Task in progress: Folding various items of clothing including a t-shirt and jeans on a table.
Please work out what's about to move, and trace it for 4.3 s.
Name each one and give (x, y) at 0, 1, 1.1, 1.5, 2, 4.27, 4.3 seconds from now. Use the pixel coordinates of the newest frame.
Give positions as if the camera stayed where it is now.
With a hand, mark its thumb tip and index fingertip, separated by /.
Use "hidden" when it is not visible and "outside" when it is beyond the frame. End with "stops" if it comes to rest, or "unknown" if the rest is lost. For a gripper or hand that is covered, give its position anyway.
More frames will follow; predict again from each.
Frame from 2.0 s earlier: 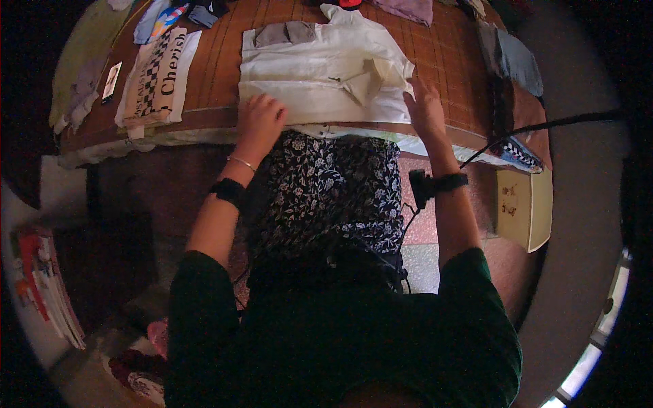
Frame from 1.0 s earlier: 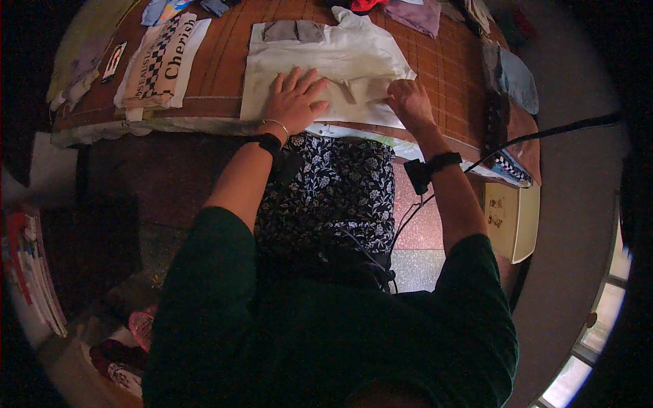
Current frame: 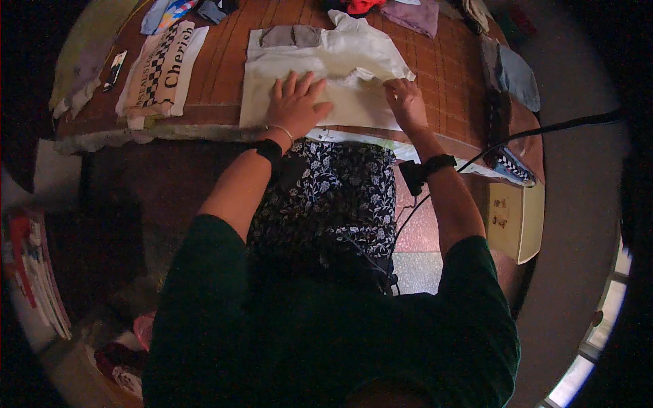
left hand: (326, 105)/(321, 80) (346, 97)/(346, 75) (350, 102)/(351, 79) (330, 102)/(329, 76) (271, 97)/(259, 74) (270, 42)/(269, 36) (270, 45)/(268, 38)
right hand: (387, 92)/(387, 83) (376, 101)/(379, 78) (373, 106)/(377, 84) (387, 114)/(399, 95) (389, 113)/(400, 95) (394, 26)/(394, 22) (396, 38)/(395, 34)

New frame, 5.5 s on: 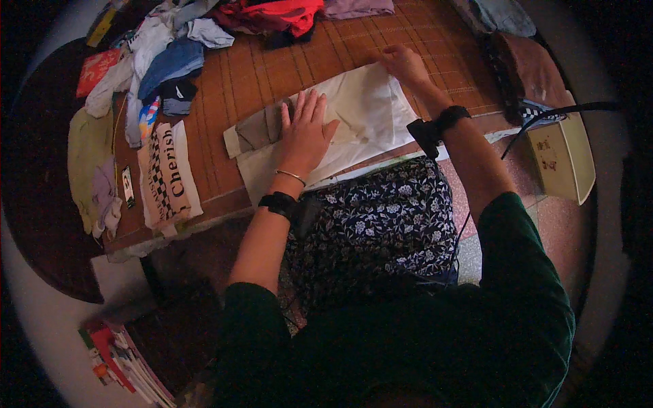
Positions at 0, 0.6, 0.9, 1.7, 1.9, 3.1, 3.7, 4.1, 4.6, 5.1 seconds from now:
left hand: (333, 122)/(323, 97) (341, 122)/(329, 94) (342, 121)/(330, 95) (289, 132)/(273, 110) (284, 136)/(269, 115) (311, 124)/(301, 101) (254, 136)/(239, 123) (242, 151)/(240, 160) (242, 142)/(244, 149) (237, 141)/(239, 140)
right hand: (376, 56)/(388, 51) (372, 55)/(373, 52) (375, 51)/(376, 47) (346, 106)/(345, 80) (340, 123)/(337, 95) (381, 133)/(381, 106) (377, 124)/(376, 99) (326, 140)/(327, 113) (307, 130)/(310, 107) (310, 95)/(304, 93)

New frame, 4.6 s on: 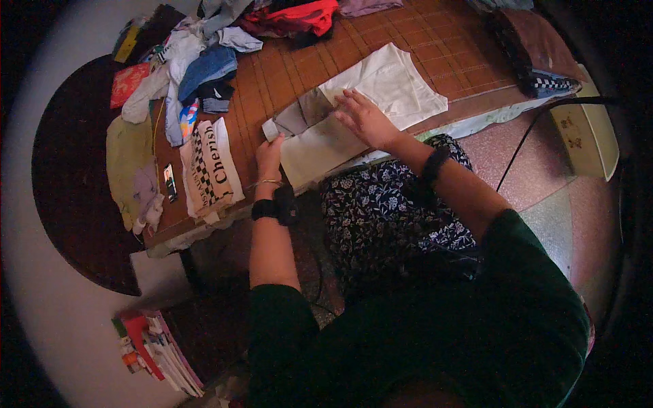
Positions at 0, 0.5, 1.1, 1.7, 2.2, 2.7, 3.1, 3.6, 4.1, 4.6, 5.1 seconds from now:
white t-shirt with grey patch: (352, 112) (350, 110) (372, 100) (375, 103) (370, 102) (372, 105) (375, 104) (368, 102) (363, 107) stops
left hand: (280, 134)/(282, 140) (276, 130)/(277, 130) (334, 72)/(331, 72) (360, 67)/(362, 73) (337, 92)/(328, 83) (345, 96)/(336, 86) (359, 107)/(343, 91) (373, 127)/(354, 105) (386, 152)/(361, 115) (379, 161)/(358, 120) (328, 133)/(308, 124)
right hand: (338, 116)/(339, 96) (337, 85)/(332, 85) (343, 97)/(324, 107) (369, 122)/(350, 130) (366, 109)/(345, 113) (378, 105)/(354, 109) (448, 107)/(428, 104) (348, 111)/(340, 96) (351, 101)/(340, 79) (401, 99)/(402, 77) (388, 90)/(387, 74)

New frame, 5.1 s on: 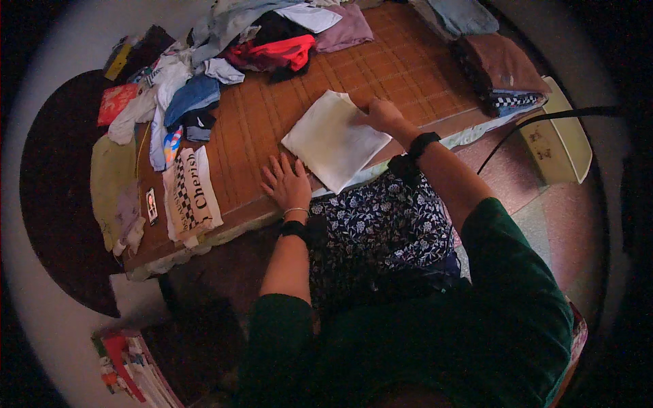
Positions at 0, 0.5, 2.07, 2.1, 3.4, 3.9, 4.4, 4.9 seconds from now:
white t-shirt with grey patch: (337, 140) (336, 142) (331, 150) (331, 150) outside (461, 16) stops
left hand: (299, 163)/(281, 155) (295, 164)/(280, 154) (291, 171)/(278, 159) (291, 171)/(277, 159) (287, 172)/(273, 162) stops
right hand: (355, 122)/(355, 107) (343, 124)/(354, 114) (335, 132)/(331, 130) (335, 133)/(331, 131) outside (463, 31)/(466, 27) (467, 19)/(467, 17) (460, 30)/(467, 25)

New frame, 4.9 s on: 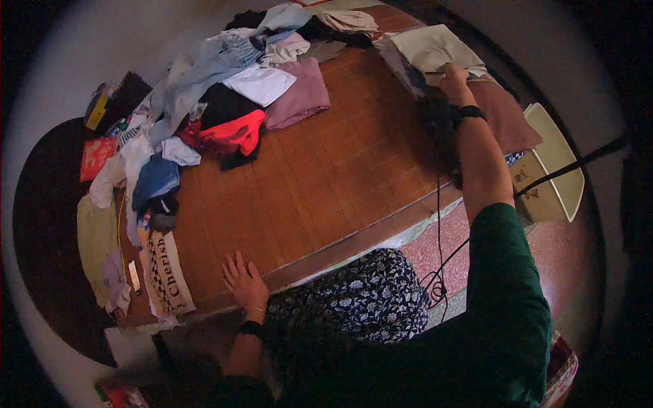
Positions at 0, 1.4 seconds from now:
white t-shirt with grey patch: (437, 50) (462, 68)
mauve pink garment: (300, 94) (326, 135)
left hand: (251, 264)/(238, 252) (270, 222)/(262, 206)
right hand: (437, 72)/(445, 65) outside

